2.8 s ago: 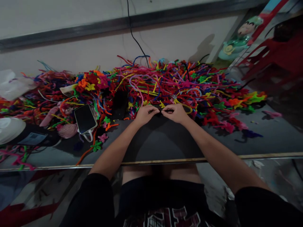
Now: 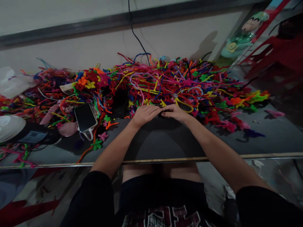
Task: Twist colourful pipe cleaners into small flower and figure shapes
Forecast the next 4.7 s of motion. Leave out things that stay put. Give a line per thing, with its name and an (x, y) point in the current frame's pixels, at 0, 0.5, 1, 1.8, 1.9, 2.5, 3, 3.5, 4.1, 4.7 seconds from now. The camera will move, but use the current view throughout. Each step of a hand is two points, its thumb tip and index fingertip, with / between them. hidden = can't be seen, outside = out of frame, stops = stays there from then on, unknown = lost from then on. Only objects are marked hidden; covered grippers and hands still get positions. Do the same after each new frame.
left hand: (157, 112)/(162, 111) (161, 116)/(159, 117) (160, 109)/(160, 110) (156, 105)/(155, 107) (156, 105)/(155, 107) (164, 112)/(161, 112) (158, 106)/(156, 108) (157, 105)/(159, 105) (160, 109)/(160, 111) (157, 111)/(160, 108)
right hand: (160, 115)/(160, 115) (163, 117)/(161, 116) (162, 111)/(160, 110) (166, 105)/(161, 102) (167, 105)/(162, 103) (161, 106)/(161, 107) (161, 109)/(159, 107) (162, 107)/(162, 108) (162, 107)/(164, 110) (161, 112)/(165, 115)

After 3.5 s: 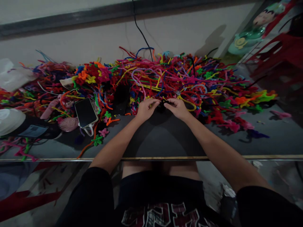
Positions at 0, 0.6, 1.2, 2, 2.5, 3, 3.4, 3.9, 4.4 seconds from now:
left hand: (159, 102)/(161, 102) (162, 107)/(162, 109) (159, 108)/(162, 106) (161, 107)/(160, 110) (162, 104)/(161, 108) (160, 102)/(161, 102) (162, 105)/(161, 108) stops
right hand: (164, 104)/(163, 105) (164, 104)/(166, 107) (163, 110)/(166, 113) (164, 108)/(164, 107) (165, 108)/(163, 106) (166, 105)/(166, 105) (164, 107)/(166, 109) stops

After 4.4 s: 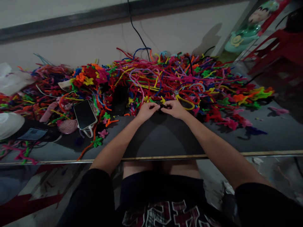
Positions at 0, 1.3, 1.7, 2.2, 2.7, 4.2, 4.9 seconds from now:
black pipe cleaner flower: (160, 110) (160, 105) (160, 108) (161, 108) (159, 104) (158, 126) (158, 126)
left hand: (160, 106)/(159, 109) (160, 102)/(157, 102) (160, 104)/(160, 106) (161, 106)/(161, 108) (160, 103)/(159, 102) (161, 105)/(161, 103) (157, 103)/(159, 102)
right hand: (160, 109)/(163, 110) (163, 102)/(162, 101) (162, 105)/(161, 102) (162, 106)/(162, 106) (160, 106)/(160, 104) (163, 106)/(166, 108) (162, 104)/(164, 105)

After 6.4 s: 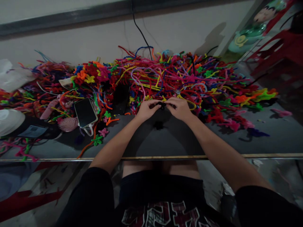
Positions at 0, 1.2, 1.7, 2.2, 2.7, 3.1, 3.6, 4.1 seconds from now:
left hand: (161, 106)/(163, 102) (159, 103)/(159, 106) (160, 103)/(159, 105) (161, 101)/(158, 104) (161, 105)/(160, 106) (160, 102)/(158, 106) (162, 105)/(160, 105) (157, 98)/(158, 101)

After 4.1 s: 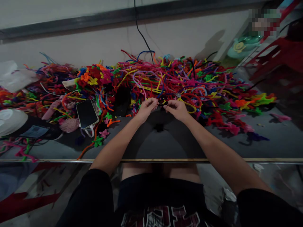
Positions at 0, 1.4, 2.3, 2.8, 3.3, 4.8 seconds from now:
black pipe cleaner flower: (160, 104) (163, 103) (162, 107) (165, 114) (163, 110) (162, 104)
left hand: (159, 101)/(159, 103) (161, 103)/(158, 108) (162, 107)/(160, 109) (166, 116)/(165, 116) (163, 111)/(162, 112) (162, 103)/(158, 104)
right hand: (163, 107)/(166, 109) (168, 102)/(168, 95) (167, 108)/(167, 108) (174, 98)/(173, 93) (170, 106)/(164, 105) (166, 109)/(161, 105)

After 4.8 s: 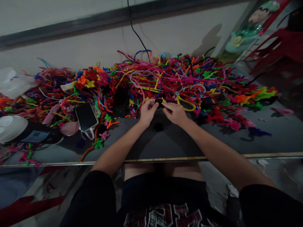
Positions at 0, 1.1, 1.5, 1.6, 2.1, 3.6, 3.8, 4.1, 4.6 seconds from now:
left hand: (160, 102)/(157, 103) (160, 107)/(159, 110) (162, 107)/(161, 110) (162, 107)/(162, 110) (160, 105)/(159, 107) (157, 103)/(157, 103) (158, 102)/(157, 102) (160, 103)/(159, 103) (156, 105)/(160, 100)
right hand: (164, 109)/(159, 105) (160, 111)/(163, 115) (161, 112)/(164, 114) (161, 112)/(165, 115) (161, 108)/(162, 111) (160, 109)/(159, 110) (160, 107)/(159, 105) (161, 104)/(161, 106) (160, 104)/(163, 106)

